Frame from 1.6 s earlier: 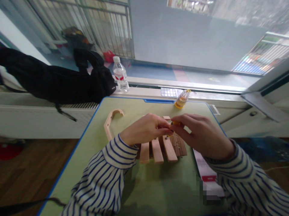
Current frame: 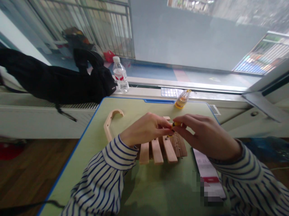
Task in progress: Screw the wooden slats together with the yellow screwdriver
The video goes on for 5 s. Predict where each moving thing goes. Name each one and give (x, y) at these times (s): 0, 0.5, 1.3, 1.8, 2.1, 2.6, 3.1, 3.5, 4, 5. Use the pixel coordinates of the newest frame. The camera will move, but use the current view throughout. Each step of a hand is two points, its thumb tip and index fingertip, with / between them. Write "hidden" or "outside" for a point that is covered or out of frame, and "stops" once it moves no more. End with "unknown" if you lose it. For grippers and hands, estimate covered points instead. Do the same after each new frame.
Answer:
left hand: (174, 133)/(175, 134) (173, 132)/(174, 134) (171, 135)/(173, 134) (172, 134)/(172, 135) (172, 133)/(173, 134) (173, 134)/(174, 133) (172, 134)/(172, 135) (172, 134)/(173, 135) (171, 134)/(172, 136) (170, 133)/(170, 135)
right hand: (178, 130)/(174, 125) (176, 130)/(176, 126) (175, 129)/(171, 126) (176, 130)/(173, 127) (176, 128)/(173, 126) (175, 129)/(172, 125) (176, 131)/(170, 121) (175, 131)/(170, 126) (174, 131)/(170, 126) (172, 133)/(167, 124)

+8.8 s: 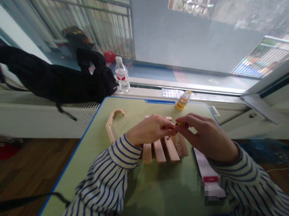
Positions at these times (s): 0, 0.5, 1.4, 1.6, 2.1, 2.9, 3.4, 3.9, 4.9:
left hand: (176, 133)/(177, 136) (177, 133)/(174, 132) (177, 132)/(177, 133) (176, 132)/(176, 133) (176, 132)/(175, 132) (169, 123)/(172, 119) (164, 119)/(169, 115) (161, 117)/(161, 119) (161, 117)/(160, 120)
right hand: (178, 129)/(176, 124) (179, 126)/(177, 124) (178, 129)/(176, 125) (178, 128)/(176, 124) (178, 131)/(175, 122) (176, 126)/(177, 124) (171, 124)/(173, 122) (174, 125)/(175, 124) (175, 130)/(174, 129)

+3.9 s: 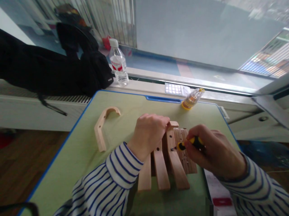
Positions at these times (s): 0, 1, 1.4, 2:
yellow and black screwdriver: (190, 143) (189, 150) (189, 152) (188, 149)
right hand: (188, 144)/(189, 142) (188, 151)/(188, 150) (188, 153)/(189, 153) (189, 150)/(190, 149)

